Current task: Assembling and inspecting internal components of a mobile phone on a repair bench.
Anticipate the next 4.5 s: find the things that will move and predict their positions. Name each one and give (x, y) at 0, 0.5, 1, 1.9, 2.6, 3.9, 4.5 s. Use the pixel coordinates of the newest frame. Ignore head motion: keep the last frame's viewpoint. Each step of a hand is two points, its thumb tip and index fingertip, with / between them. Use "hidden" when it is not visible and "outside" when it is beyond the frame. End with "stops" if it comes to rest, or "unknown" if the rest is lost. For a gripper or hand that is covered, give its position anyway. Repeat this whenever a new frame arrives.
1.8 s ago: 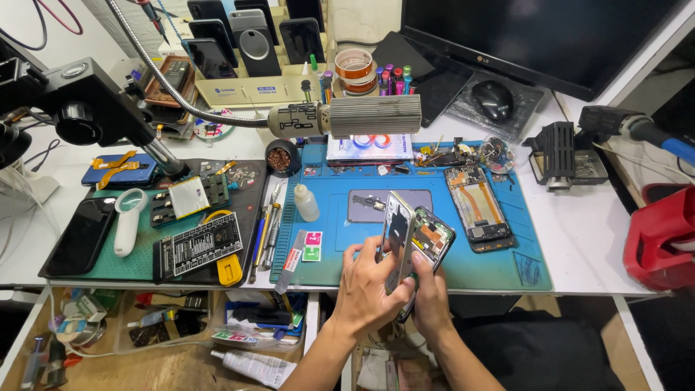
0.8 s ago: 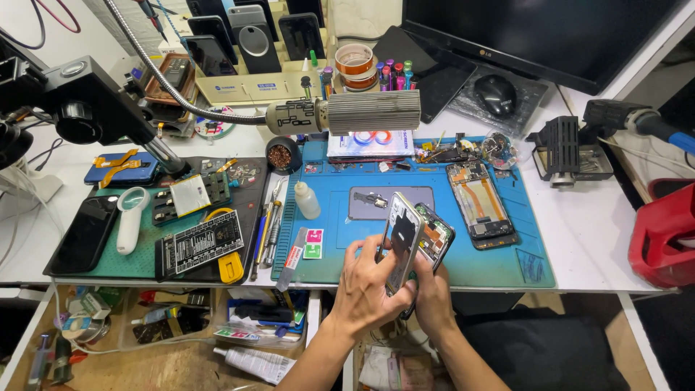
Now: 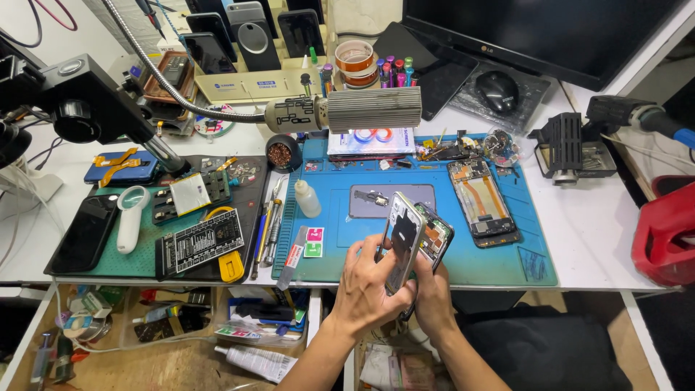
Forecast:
opened phone body with battery: (428, 253) (429, 256) (434, 255) (449, 253) (406, 261) stops
silver phone midframe with black patch: (403, 242) (400, 237) (404, 241) (423, 250) (380, 227) (390, 230) (383, 226)
left hand: (409, 285)/(409, 251) (412, 279)/(394, 255) (415, 282)/(392, 234) (429, 296)/(384, 213) (382, 250)/(355, 202) (380, 255)/(351, 201) (366, 244)/(349, 202)
right hand: (416, 250)/(398, 250) (427, 244)/(415, 233) (419, 239)/(417, 233) (430, 238)/(426, 240) (409, 253)/(401, 229) (462, 232)/(411, 217) (477, 230)/(409, 217)

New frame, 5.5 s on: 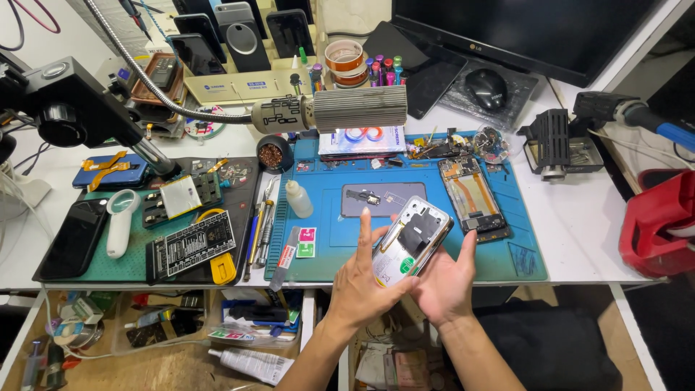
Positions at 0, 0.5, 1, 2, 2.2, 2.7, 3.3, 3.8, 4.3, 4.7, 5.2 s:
opened phone body with battery: (406, 252) (404, 253) (398, 261) (401, 241) (416, 231) (443, 250) (438, 250) (436, 250) (437, 250) (445, 249) (447, 246)
silver phone midframe with black patch: (408, 245) (407, 248) (400, 256) (402, 238) (417, 227) (433, 241) (408, 210) (413, 209) (414, 211) (427, 221) (439, 229)
left hand: (415, 281)/(363, 208) (420, 291)/(371, 220) (373, 250)/(350, 212) (376, 233)/(369, 214) (412, 276)/(381, 199) (430, 281)/(386, 207) (394, 234)/(397, 209) (382, 236)/(395, 210) (386, 235)/(400, 215) (410, 253)/(413, 221) (418, 282)/(415, 241)
right hand: (473, 229)/(402, 213) (418, 252)/(399, 218) (418, 258)/(394, 220) (408, 240)/(404, 226) (427, 234)/(426, 211) (486, 236)/(413, 219) (476, 227)/(429, 212) (473, 225)/(439, 210) (473, 220)/(440, 204) (474, 221)/(435, 202) (446, 236)/(432, 207)

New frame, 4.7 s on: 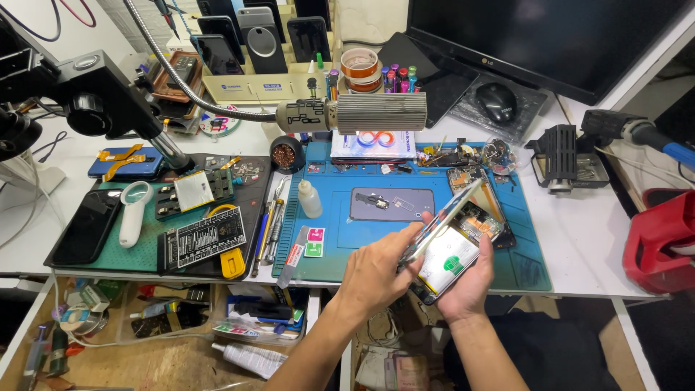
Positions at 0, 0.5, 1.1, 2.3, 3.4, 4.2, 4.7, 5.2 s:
silver phone midframe with black patch: (439, 225) (449, 233) (461, 229) (461, 235) stops
small black and silver speaker module: (372, 201) (372, 201) (379, 198) (372, 248) (376, 250) (365, 253) (372, 251) (373, 249)
left hand: (420, 256)/(424, 225) (426, 284)/(426, 245) (375, 202)/(380, 194) (378, 254)/(380, 247) (378, 242)/(372, 245) (373, 198)/(374, 197) (375, 255)/(375, 255) (376, 251)/(371, 254)
right hand: (484, 228)/(445, 208) (456, 241)/(442, 213) (470, 236)/(456, 202) stops

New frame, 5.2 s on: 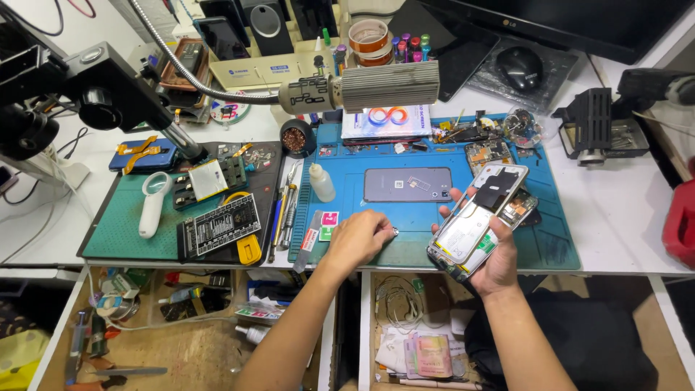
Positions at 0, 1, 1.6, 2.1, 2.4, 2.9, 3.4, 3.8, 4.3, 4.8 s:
left hand: (391, 234)/(387, 237) (378, 182)/(381, 186) (388, 239)/(387, 238) (389, 237)/(383, 239) (389, 238)/(382, 239) (394, 230)/(388, 236) (377, 186)/(376, 193) (377, 182)/(379, 187) (383, 248)/(376, 237) (381, 245)/(378, 240)

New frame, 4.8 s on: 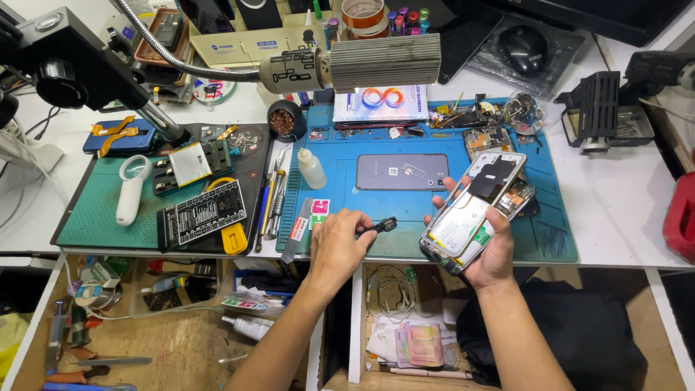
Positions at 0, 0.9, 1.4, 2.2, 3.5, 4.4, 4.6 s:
opened phone body with battery: (475, 226) (476, 226) (476, 227) (467, 219) (468, 220) (487, 221) (492, 224)
silver phone midframe with black patch: (476, 207) (475, 208) (475, 209) (472, 202) (470, 204) (495, 202) (501, 203)
small black and silver speaker module: (379, 226) (389, 225) (377, 227) (377, 224) (392, 230) (375, 236) (376, 240)
left hand: (371, 235)/(369, 230) (391, 228)/(384, 230) (380, 172)/(382, 180) (376, 234)/(375, 223) (387, 238)/(383, 238) (372, 239)/(367, 241) (375, 251)/(370, 243)
right hand: (488, 210)/(462, 177) (488, 210)/(462, 179) (491, 211)/(462, 178) (490, 205)/(459, 175) (489, 208)/(456, 177) (524, 209)/(485, 174) (535, 208)/(492, 170)

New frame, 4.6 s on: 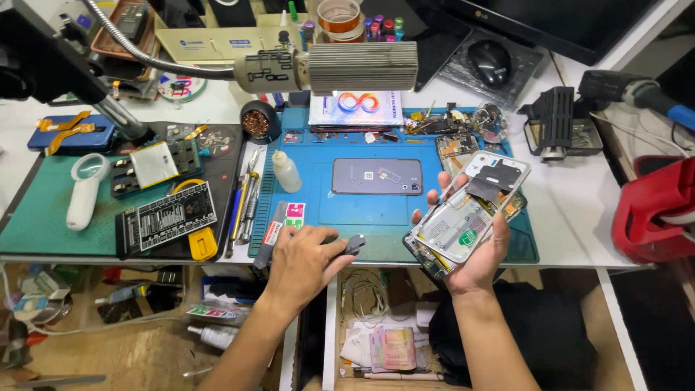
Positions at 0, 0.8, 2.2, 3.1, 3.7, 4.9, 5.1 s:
opened phone body with battery: (463, 228) (474, 223) (477, 229) stops
silver phone midframe with black patch: (471, 209) (484, 201) (488, 206) stops
small black and silver speaker module: (351, 244) (379, 251) (424, 246) (425, 245) (426, 245) (429, 251) (429, 250)
left hand: (350, 255)/(345, 248) (379, 258)/(375, 259) (426, 245)/(409, 235) (440, 268)/(419, 225) (441, 273)/(420, 219) (433, 246)/(423, 223) (427, 241)/(420, 222)
right hand: (502, 214)/(462, 176) (507, 210)/(478, 180) (501, 217)/(481, 185) (506, 215)/(481, 185) (509, 214)/(480, 185) stops

